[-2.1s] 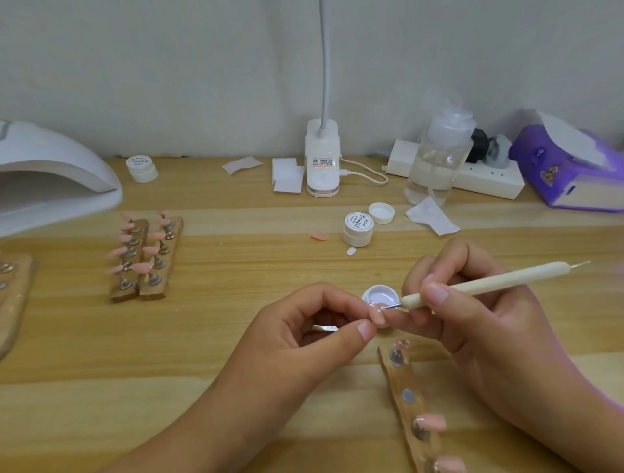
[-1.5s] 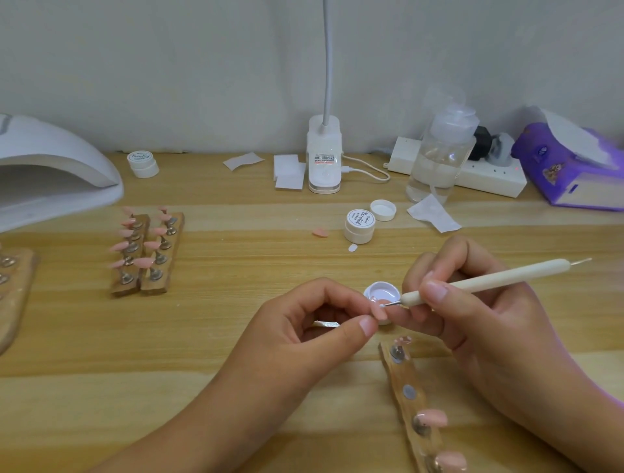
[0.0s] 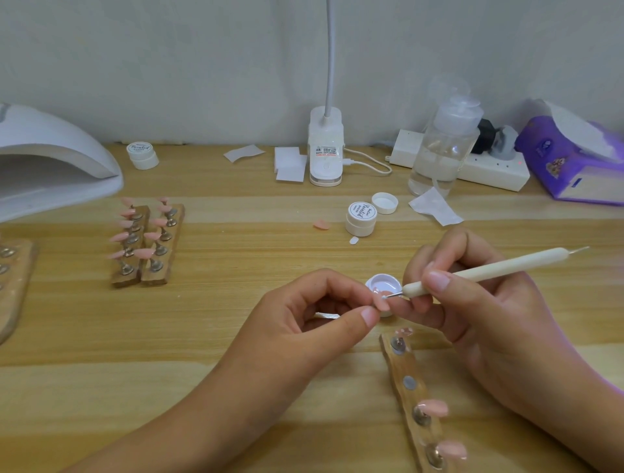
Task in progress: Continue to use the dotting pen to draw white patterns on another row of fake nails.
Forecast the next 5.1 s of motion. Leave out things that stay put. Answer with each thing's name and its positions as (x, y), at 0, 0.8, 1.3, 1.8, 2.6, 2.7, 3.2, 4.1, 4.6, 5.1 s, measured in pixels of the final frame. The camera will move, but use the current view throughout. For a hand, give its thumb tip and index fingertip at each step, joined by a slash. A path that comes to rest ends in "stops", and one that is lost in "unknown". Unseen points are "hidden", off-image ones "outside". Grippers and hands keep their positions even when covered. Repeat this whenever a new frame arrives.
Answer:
cream dotting pen: (485, 272) (494, 261) (452, 244) (446, 245) (505, 278) (505, 283) (502, 290) stops
pink fake nail on metal stand: (380, 303) (379, 300) (357, 278) (359, 279) (369, 288) (371, 291) (374, 295) stops
left hand: (379, 319)/(388, 316) (377, 317)/(387, 313) (357, 299)/(365, 287) (360, 299)/(367, 288) (377, 309)/(380, 298) (375, 313)/(381, 304) (375, 317)/(384, 306) stops
right hand: (422, 289)/(437, 289) (451, 266)/(439, 263) (411, 262)/(399, 270) (407, 265)/(397, 272) (446, 275)/(443, 279) (439, 278)/(441, 284) (433, 285)/(438, 291) (431, 284)/(434, 288) stops

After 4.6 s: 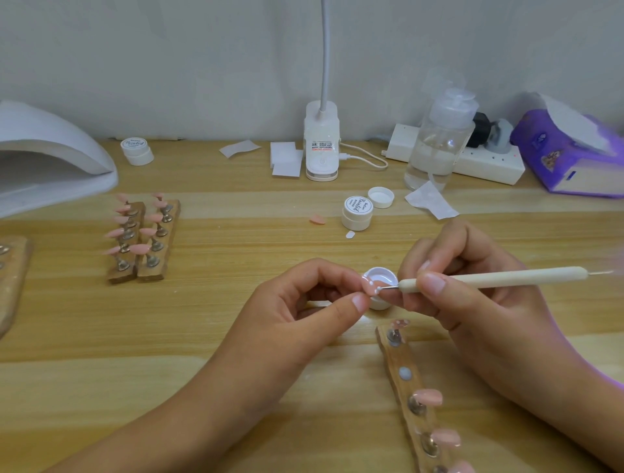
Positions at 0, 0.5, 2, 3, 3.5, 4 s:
cream dotting pen: (493, 279) (491, 280) (489, 280) (494, 278) (503, 254) (506, 234)
pink fake nail on metal stand: (369, 288) (369, 287) (369, 287) (370, 286) (374, 289) (403, 340)
left hand: (375, 307)/(380, 298) (371, 307)/(379, 299) (371, 305)/(379, 299) (370, 309)/(379, 302) (378, 313)/(382, 300) (420, 366)/(409, 352)
right hand: (427, 277)/(430, 281) (422, 278)/(428, 280) (422, 277)/(426, 281) (430, 277)/(433, 280) (442, 260)/(452, 264) (451, 222)/(466, 231)

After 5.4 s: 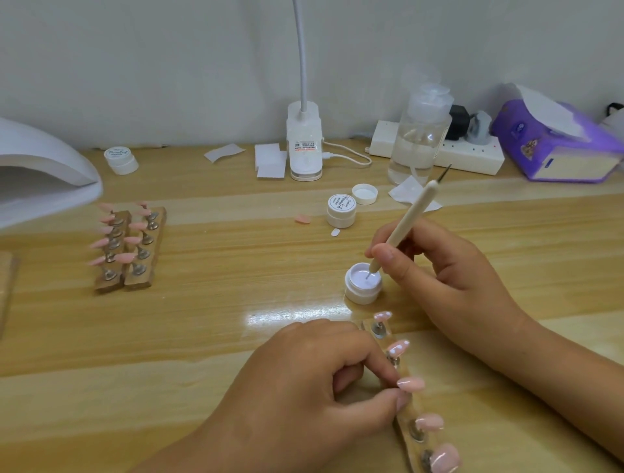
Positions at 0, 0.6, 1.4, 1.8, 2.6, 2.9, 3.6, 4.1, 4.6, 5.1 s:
cream dotting pen: (406, 225) (418, 213) (466, 208) (458, 232) (464, 257) (467, 257) (462, 257) (459, 259) (468, 230) (417, 218)
pink fake nail on metal stand: (409, 385) (406, 373) (344, 284) (344, 280) (364, 303) (360, 297) (364, 303) (364, 305) (363, 304) (358, 300)
left hand: (420, 403)/(396, 374) (417, 399)/(402, 370) (344, 315)/(352, 304) (353, 308)/(355, 289) (373, 324)/(374, 316) (371, 319)/(370, 307) (369, 326)/(368, 315) (373, 327)/(369, 316) (372, 322)/(370, 314) (364, 317)/(368, 310)
right hand: (375, 248)/(372, 258) (385, 236)/(374, 242) (425, 215)/(427, 217) (397, 243)/(410, 243) (404, 261)/(410, 267) (403, 264)/(416, 270) (401, 265)/(419, 275) (399, 270)/(414, 277) (412, 227)/(406, 217) (377, 255)/(374, 255)

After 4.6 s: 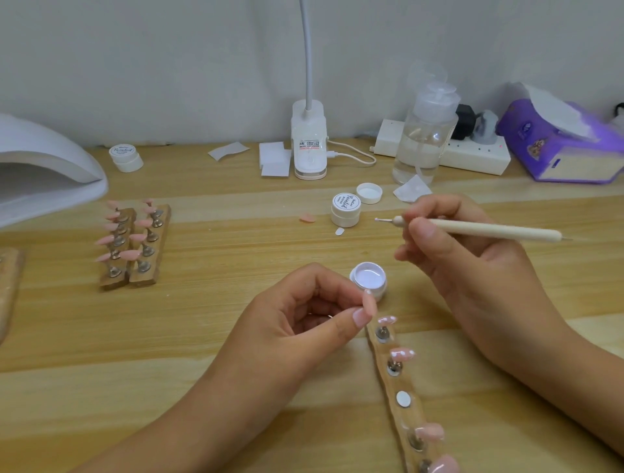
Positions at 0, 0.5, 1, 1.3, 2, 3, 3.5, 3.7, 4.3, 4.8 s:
cream dotting pen: (476, 229) (424, 217) (428, 218) (474, 215) (447, 237) (454, 233) (452, 226) (438, 226) (418, 234) (467, 209)
pink fake nail on metal stand: (370, 303) (364, 299) (365, 300) (364, 299) (365, 300) (369, 301) (367, 299) (357, 286) (362, 293) (361, 292)
left hand: (377, 322)/(376, 314) (370, 316)/(374, 309) (374, 317)/(374, 309) (371, 318)/(374, 310) (375, 318)/(373, 311) (377, 322)/(374, 314) (374, 317)/(372, 308) (367, 310)/(364, 300) (368, 316)/(368, 304) (367, 315)/(369, 304)
right hand: (420, 226)/(413, 217) (383, 254)/(379, 254) (384, 255)/(380, 254) (407, 238)/(420, 230) (404, 265)/(408, 258) (411, 259)/(412, 250) (397, 234)/(387, 232) (385, 243)/(381, 255) (381, 256)/(378, 267) (407, 230)/(404, 223)

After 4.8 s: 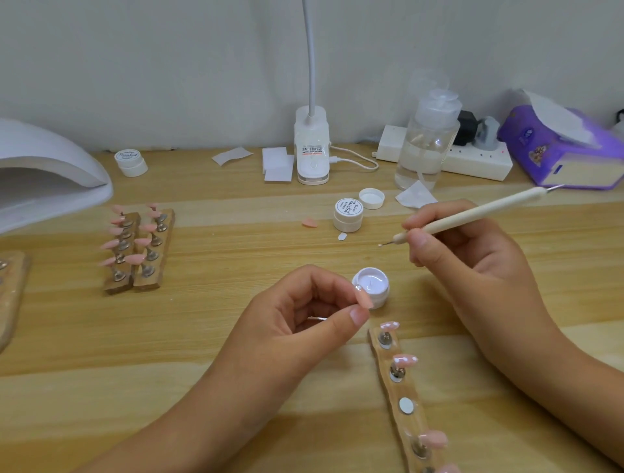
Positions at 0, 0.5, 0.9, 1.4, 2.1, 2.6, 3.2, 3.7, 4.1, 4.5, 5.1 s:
cream dotting pen: (469, 216) (452, 226) (443, 239) (444, 237) (441, 241) (439, 240) (449, 233) (430, 235) (425, 238) (459, 218) (444, 237)
right hand: (409, 237)/(407, 229) (419, 254)/(417, 246) (407, 277)/(402, 256) (400, 280)/(405, 257) (396, 279)/(398, 263) (409, 273)/(397, 259) (421, 257)/(405, 244) (390, 260)/(386, 266) (386, 264)/(384, 269) (410, 238)/(417, 236) (405, 275)/(402, 256)

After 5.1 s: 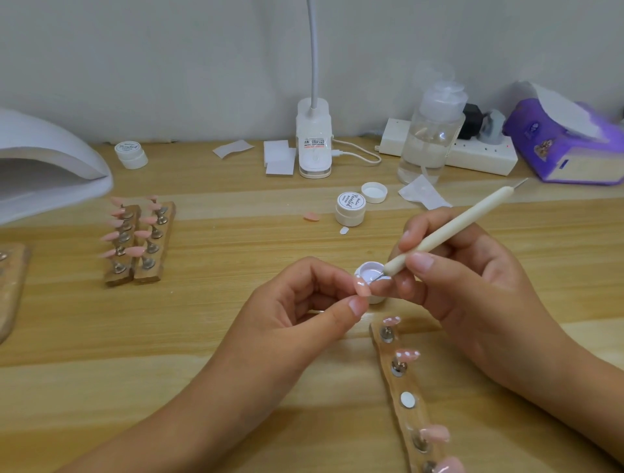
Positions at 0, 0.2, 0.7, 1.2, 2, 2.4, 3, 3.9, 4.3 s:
cream dotting pen: (449, 230) (448, 231) (447, 231) (448, 232) (447, 234) (467, 223) (432, 232) (474, 208) (457, 222)
left hand: (376, 309)/(372, 297) (371, 310)/(371, 297) (369, 311)/(371, 303) (378, 310)/(371, 300) (375, 311)/(374, 300) (379, 314)/(374, 304) (370, 308)/(370, 301) (368, 306)/(371, 295) (363, 302)/(369, 291)
right hand: (408, 269)/(406, 249) (405, 271)/(404, 252) (408, 268)/(405, 248) (407, 268)/(406, 249) (415, 266)/(407, 254) (435, 247)/(424, 238) (384, 258)/(382, 264) (432, 223)/(419, 219) (413, 250)/(413, 239)

